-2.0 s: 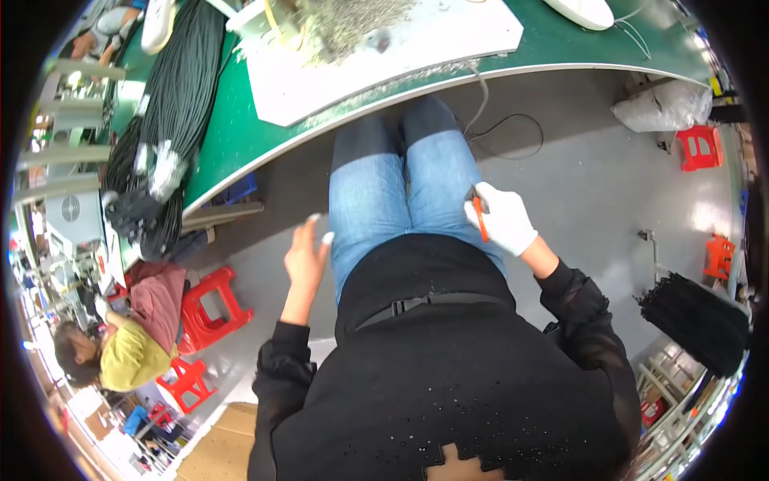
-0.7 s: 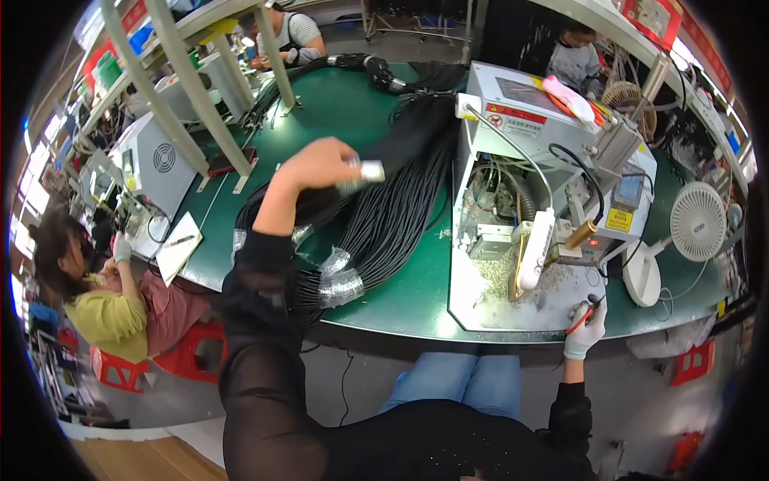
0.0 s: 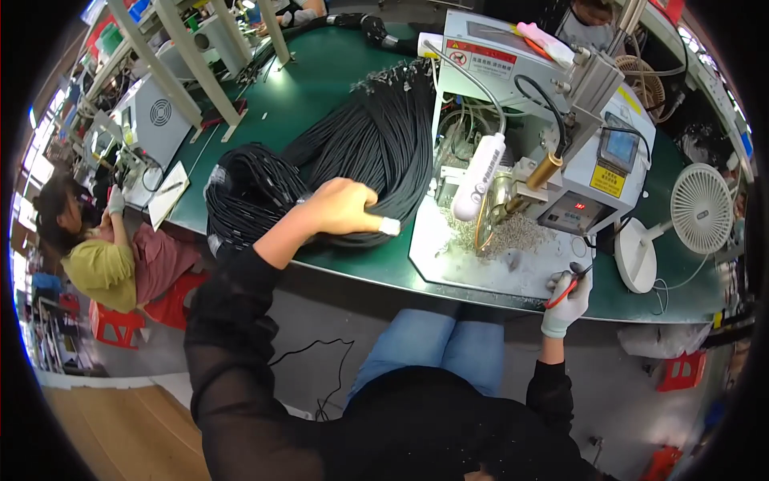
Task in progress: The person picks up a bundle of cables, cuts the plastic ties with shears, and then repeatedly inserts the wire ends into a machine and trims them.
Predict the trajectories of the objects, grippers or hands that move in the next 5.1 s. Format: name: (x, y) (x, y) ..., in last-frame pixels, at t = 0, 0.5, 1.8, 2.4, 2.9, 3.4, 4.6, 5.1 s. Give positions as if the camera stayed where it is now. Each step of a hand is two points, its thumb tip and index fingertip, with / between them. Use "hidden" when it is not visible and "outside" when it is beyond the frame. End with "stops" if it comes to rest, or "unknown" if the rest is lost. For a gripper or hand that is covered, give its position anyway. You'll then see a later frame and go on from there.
orange-handled shears: (566, 287) (561, 309) (395, 222) (380, 180) (415, 347) (590, 357) (458, 393) (513, 350)
bundle of black cables with metal connectors: (342, 180) (330, 189) (323, 206) (258, 237) (318, 307) (454, 309) (380, 312) (381, 297)
left hand: (394, 225)/(356, 205) (412, 184)/(399, 191) (305, 167)/(311, 163) (143, 257)/(146, 235) (195, 437)/(203, 438) (513, 378)/(529, 369) (490, 334)/(490, 334) (469, 354)/(469, 336)
right hand: (565, 273)/(572, 263) (561, 292)/(566, 279) (378, 191)/(369, 186) (376, 159)/(375, 162) (412, 328)/(395, 317) (610, 351)/(596, 331) (455, 387)/(460, 383) (502, 341)/(496, 354)

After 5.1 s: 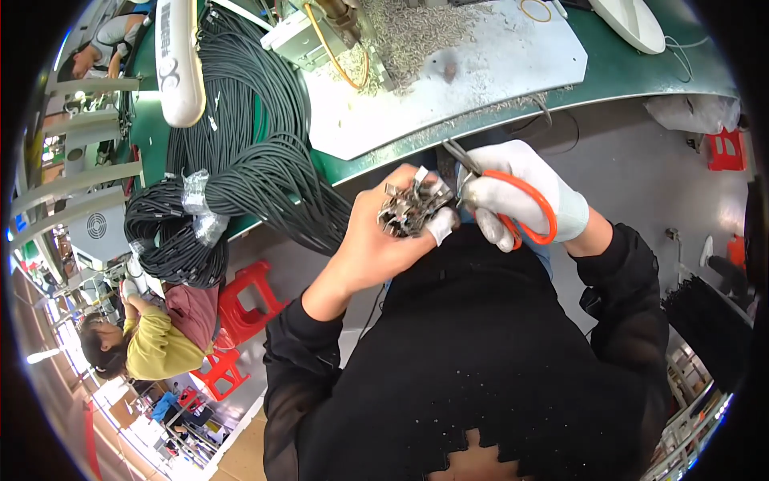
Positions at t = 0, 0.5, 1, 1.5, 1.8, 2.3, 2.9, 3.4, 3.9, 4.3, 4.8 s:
orange-handled shears: (502, 195) (488, 164) (524, 172) (491, 194) (487, 181) (492, 180) (499, 203) (480, 204) (514, 139) (418, 58) (413, 57)
bundle of black cables with metal connectors: (315, 210) (299, 201) (301, 203) (314, 193) (307, 195) (313, 185) (320, 185) (308, 197) (326, 207) (348, 158) (343, 156)
left hand: (447, 222)/(436, 198) (442, 199)/(438, 164) (462, 212)/(480, 178) (441, 221)/(442, 181) (439, 191)/(435, 156) (443, 165)/(429, 158) (458, 177)/(446, 155) (442, 170)/(425, 154) (335, 134)/(336, 132) (350, 70)/(350, 78) (352, 76)/(349, 79)
right hand: (476, 189)/(481, 210) (462, 143)/(466, 181) (491, 149)/(513, 193) (472, 192)/(473, 196) (457, 190)/(456, 184) (491, 167)/(487, 147) (473, 200)/(478, 188) (459, 191)/(467, 182) (487, 114)/(489, 144) (382, 52)/(408, 70) (384, 55)/(396, 72)

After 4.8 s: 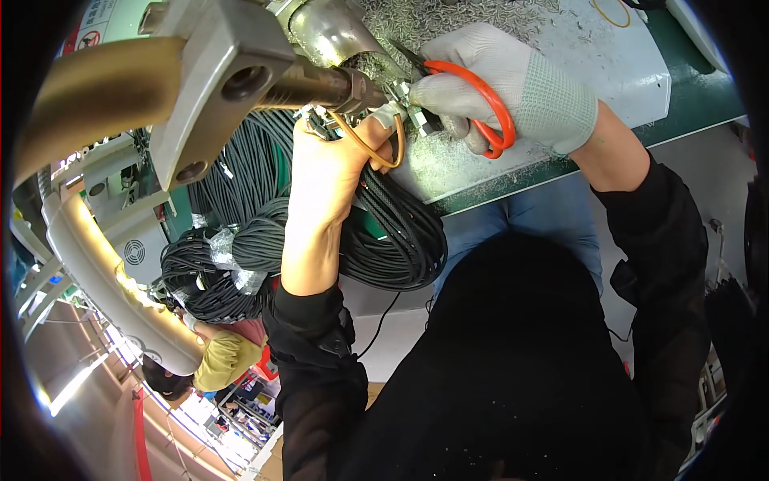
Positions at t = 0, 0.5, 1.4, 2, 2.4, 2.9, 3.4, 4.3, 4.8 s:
orange-handled shears: (465, 94) (461, 99) (621, 230) (513, 300) (626, 306) (638, 279) (586, 285) (582, 296) (578, 282)
bundle of black cables with metal connectors: (387, 228) (392, 232) (372, 277) (392, 319) (391, 313) (407, 302) (380, 291) (406, 306) (364, 286)
left hand: (383, 117)/(381, 120) (389, 114)/(378, 127) (297, 225)/(308, 226) (351, 257)/(361, 243) (544, 311)/(557, 282) (556, 293)/(564, 267) (529, 263)/(523, 244) (551, 259)/(542, 239) (517, 256)/(515, 224)
right hand: (424, 95)/(443, 114) (421, 113)/(429, 115) (602, 223)/(605, 227) (492, 290)/(484, 288) (617, 281)/(620, 275) (620, 267)/(613, 270) (587, 252)/(592, 242) (565, 283)/(572, 273) (559, 281)/(554, 281)

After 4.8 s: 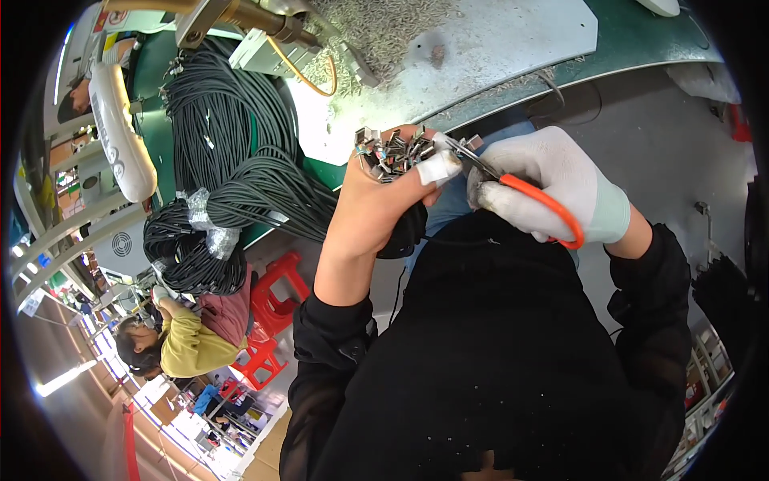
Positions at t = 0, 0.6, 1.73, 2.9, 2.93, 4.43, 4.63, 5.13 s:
orange-handled shears: (519, 192) (473, 123) (380, 53) (390, 60) (389, 58) (521, 174) (542, 177) (545, 189)
bundle of black cables with metal connectors: (306, 202) (346, 202) (333, 167) (339, 161) (338, 159) (297, 218) (313, 212) (323, 208)
left hand: (449, 170)/(445, 145) (348, 123)/(354, 109) (329, 73)/(325, 69) (347, 76)/(328, 66) (346, 76)/(328, 66) (455, 187)/(449, 161) (470, 189)/(467, 158) (479, 182)/(471, 166)
right hand: (496, 191)/(494, 197) (453, 99)/(445, 80) (359, 64)/(369, 56) (352, 54)/(374, 74) (352, 55)/(373, 75) (493, 146)/(485, 156) (518, 148)/(507, 161) (522, 165)/(524, 142)

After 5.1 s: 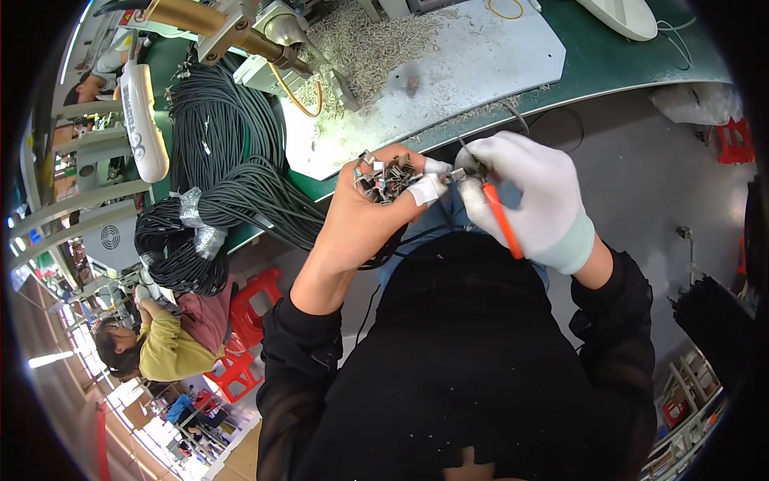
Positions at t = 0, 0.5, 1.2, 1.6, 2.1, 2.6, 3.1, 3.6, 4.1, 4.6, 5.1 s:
orange-handled shears: (494, 202) (482, 220) (470, 214) (441, 171) (374, 80) (376, 83) (379, 86) (485, 128) (428, 177) (480, 182) (452, 215)
bundle of black cables with metal connectors: (300, 214) (299, 214) (302, 219) (316, 220) (319, 182) (322, 180) (322, 185) (303, 214) (264, 213) (289, 215) (284, 210)
left hand: (438, 198)/(431, 184) (431, 174)/(416, 156) (422, 180)/(413, 158) (332, 152)/(333, 136) (323, 99)/(322, 91) (330, 102)/(324, 92) (329, 100)/(322, 97) (305, 172)/(301, 141) (373, 215)/(376, 186) (421, 195)/(414, 171) (411, 180)/(397, 162)
right hand: (473, 182)/(475, 161) (467, 207)/(472, 195) (461, 192)/(465, 186) (406, 161)/(417, 166) (344, 82)/(365, 97) (342, 89)/(359, 95) (358, 106)/(358, 94) (445, 118)/(460, 126) (392, 182)/(398, 183) (446, 180)/(443, 179) (449, 199)/(446, 179)

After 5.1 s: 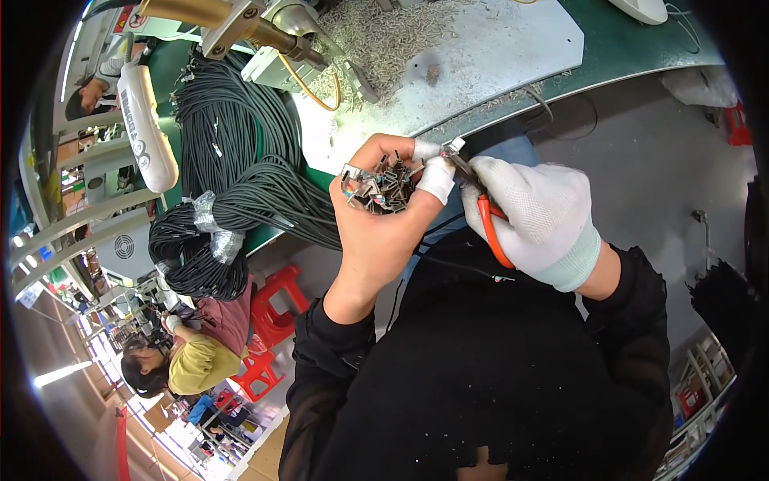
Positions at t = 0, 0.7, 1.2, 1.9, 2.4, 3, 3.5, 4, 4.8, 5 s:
orange-handled shears: (485, 208) (503, 218) (499, 211) (454, 120) (394, 66) (391, 70) (387, 73) (398, 76) (442, 268) (461, 253)
bundle of black cables with metal connectors: (308, 210) (314, 208) (312, 207) (332, 207) (344, 175) (344, 174) (345, 178) (343, 181) (259, 220) (288, 196)
left hand: (441, 173)/(426, 154) (452, 167)/(433, 139) (447, 176)/(427, 152) (332, 135)/(331, 123) (340, 90)/(339, 89) (353, 94)/(342, 91) (345, 98)/(338, 91) (336, 96)/(337, 98) (286, 208)/(280, 195) (298, 204)/(284, 188)
right hand: (481, 192)/(478, 171) (483, 204)/(487, 193) (477, 190)/(481, 178) (417, 116)/(429, 122) (358, 65)/(383, 83) (355, 70)/(379, 83) (354, 71)/(381, 85) (372, 74)/(389, 84) (417, 279)/(411, 216) (444, 248)/(441, 232)

